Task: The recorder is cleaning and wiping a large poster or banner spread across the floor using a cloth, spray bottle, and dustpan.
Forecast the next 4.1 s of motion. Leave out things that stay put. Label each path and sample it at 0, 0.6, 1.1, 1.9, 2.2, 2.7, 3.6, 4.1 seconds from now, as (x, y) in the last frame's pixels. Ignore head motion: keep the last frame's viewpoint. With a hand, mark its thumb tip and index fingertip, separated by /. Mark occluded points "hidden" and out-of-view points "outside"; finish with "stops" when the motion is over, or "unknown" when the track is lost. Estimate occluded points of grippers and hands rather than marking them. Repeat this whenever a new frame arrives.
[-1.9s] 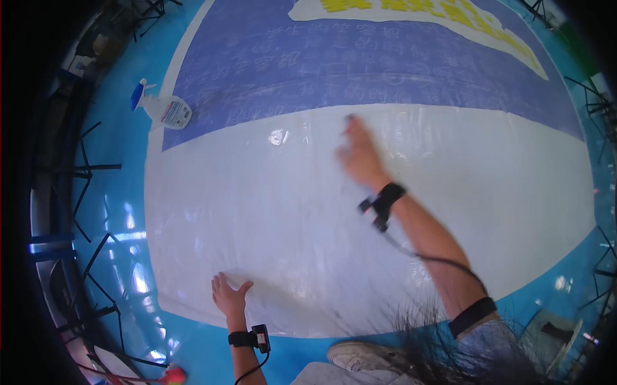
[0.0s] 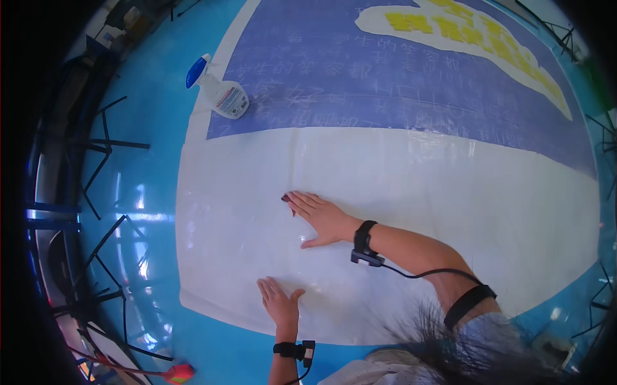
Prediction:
small dark red cloth: (288, 201) (332, 126) (318, 146) (365, 246) (407, 192) (358, 310) (360, 180) (327, 192)
left hand: (303, 292)/(268, 280) (306, 288)/(271, 276) (299, 290)/(264, 277) (310, 316)/(299, 309) (323, 329)/(307, 319) (325, 326)/(308, 315) (260, 368)/(253, 361) (264, 367)/(256, 356)
right hand: (305, 221)/(299, 187) (333, 163)/(336, 131) (319, 183)/(323, 146) (386, 281)/(371, 251) (417, 225)/(413, 203) (390, 326)/(365, 312) (360, 214)/(360, 186) (345, 222)/(335, 199)

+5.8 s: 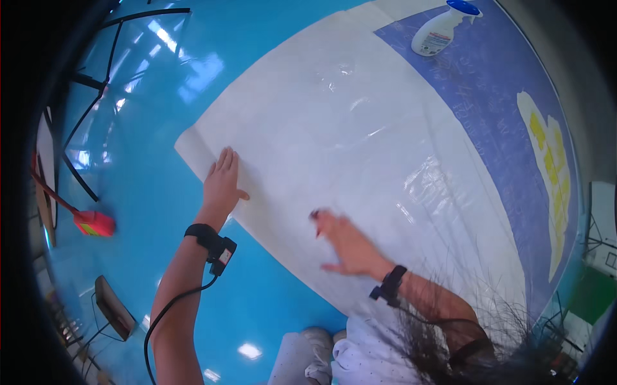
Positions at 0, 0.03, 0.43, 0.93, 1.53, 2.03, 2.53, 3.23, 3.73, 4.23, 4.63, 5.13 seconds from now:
small dark red cloth: (316, 218) (313, 228) (331, 224) (319, 266) (332, 284) (277, 258) (352, 301) (454, 325) (414, 294) (410, 257) (484, 305) (482, 294)
left hand: (246, 197)/(236, 151) (246, 197)/(236, 151) (244, 195)/(236, 148) (244, 193)/(236, 146) (247, 192)/(240, 146) (245, 186)/(237, 141) (237, 188)/(238, 170) (185, 211)/(195, 196) (217, 210)/(227, 195) (219, 235)/(228, 219) (196, 249)/(198, 237) (212, 240)/(216, 229)
right hand: (339, 239)/(339, 199) (334, 255)/(329, 217) (347, 263)/(342, 227) (341, 293)/(324, 262) (358, 310)/(333, 282) (309, 287)/(284, 257) (365, 328)/(355, 301) (430, 328)/(453, 323) (394, 318)/(418, 305) (390, 288)/(414, 270) (466, 301)/(483, 299) (458, 298)/(478, 293)

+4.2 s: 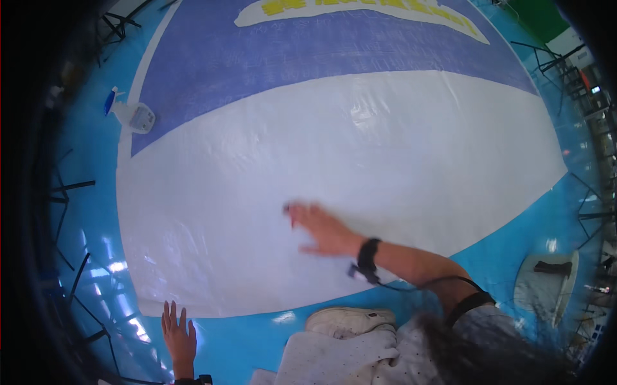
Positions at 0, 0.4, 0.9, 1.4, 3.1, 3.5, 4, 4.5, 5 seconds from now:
small dark red cloth: (289, 211) (433, 141) (412, 139) (367, 152) (241, 100) (209, 117) (167, 200) (169, 189) (160, 154)
left hand: (188, 326)/(183, 314) (197, 346)/(193, 339) (203, 334)/(199, 327) (195, 308)/(181, 299) (189, 290)/(162, 274) (190, 288)/(162, 272) (190, 284)/(162, 268) (159, 249)/(137, 233) (162, 250)/(141, 234)
right hand: (314, 243)/(307, 212) (414, 161)/(424, 140) (399, 170)/(408, 143) (360, 187)/(363, 158) (235, 135)/(242, 107) (205, 152)/(213, 119) (180, 238)/(169, 199) (178, 218)/(174, 183) (158, 182)/(163, 154)

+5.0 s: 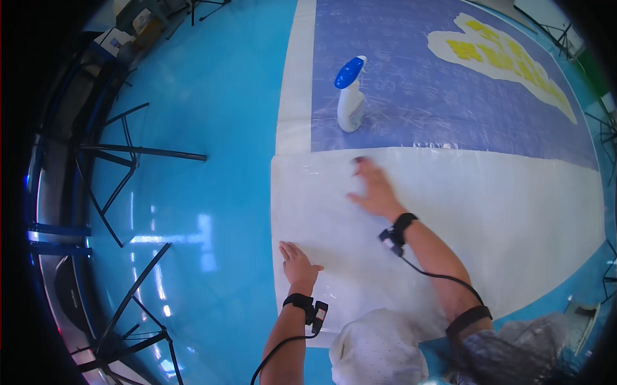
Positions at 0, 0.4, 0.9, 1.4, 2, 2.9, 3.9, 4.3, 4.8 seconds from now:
small dark red cloth: (359, 162) (337, 165) (330, 181) (357, 201) (384, 308) (429, 228) (466, 274) (432, 288) (500, 290)
left hand: (321, 268)/(289, 244) (323, 267)/(291, 241) (320, 267)/(288, 240) (319, 259)/(289, 234) (316, 263)/(287, 237) (311, 255)/(290, 236) (291, 245)/(283, 229) (287, 233)/(284, 228) (284, 228)/(281, 223)
right hand: (351, 194)/(363, 162) (342, 195)/(351, 164) (333, 220)/(336, 185) (374, 240)/(362, 215) (410, 315)/(388, 298) (418, 265)/(425, 239) (444, 296)/(462, 279) (431, 305)/(438, 290) (496, 298)/(498, 291)

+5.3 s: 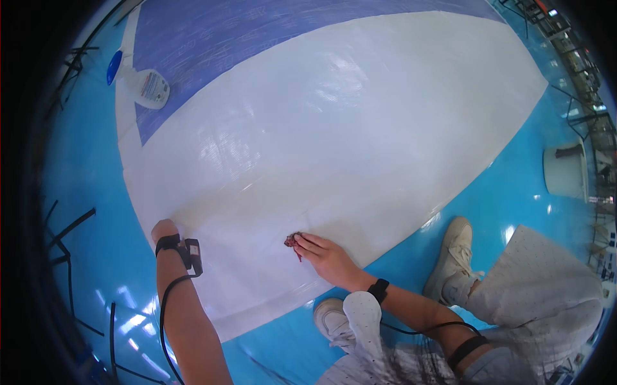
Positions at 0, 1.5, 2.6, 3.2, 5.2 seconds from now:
small dark red cloth: (293, 242) (283, 303) (244, 332) (229, 318) (185, 196)
left hand: (176, 239)/(170, 232) (238, 320)/(214, 317) (252, 340)/(235, 334) (259, 338)/(241, 331) (260, 339)/(240, 330)
right hand: (314, 250)/(302, 242) (315, 304)/(286, 305) (263, 325)/(240, 330) (244, 316)/(231, 320) (212, 210)/(185, 197)

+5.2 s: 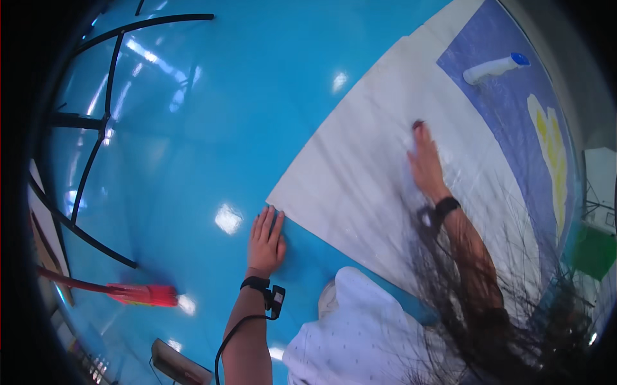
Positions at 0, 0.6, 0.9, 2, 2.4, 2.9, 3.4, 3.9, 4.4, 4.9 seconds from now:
small dark red cloth: (417, 126) (386, 171) (295, 209) (345, 231) (428, 139) (377, 108) (379, 81) (351, 101) (373, 74) (367, 101)
left hand: (279, 237)/(281, 213) (269, 235)/(274, 211) (269, 234)/(273, 211) (270, 233)/(268, 215) (303, 163)/(306, 151) (295, 179)/(299, 168) (300, 184)/(303, 173) (313, 186)/(313, 173) (315, 186)/(316, 173) (320, 185)/(319, 172)
right hand: (409, 153)/(418, 127) (377, 202)/(388, 173) (306, 243)/(301, 210) (355, 259)/(349, 232) (417, 165)/(431, 141) (376, 143)/(382, 110) (375, 109)/(382, 83) (358, 134)/(356, 97) (377, 101)/(375, 73) (395, 124)/(375, 101)

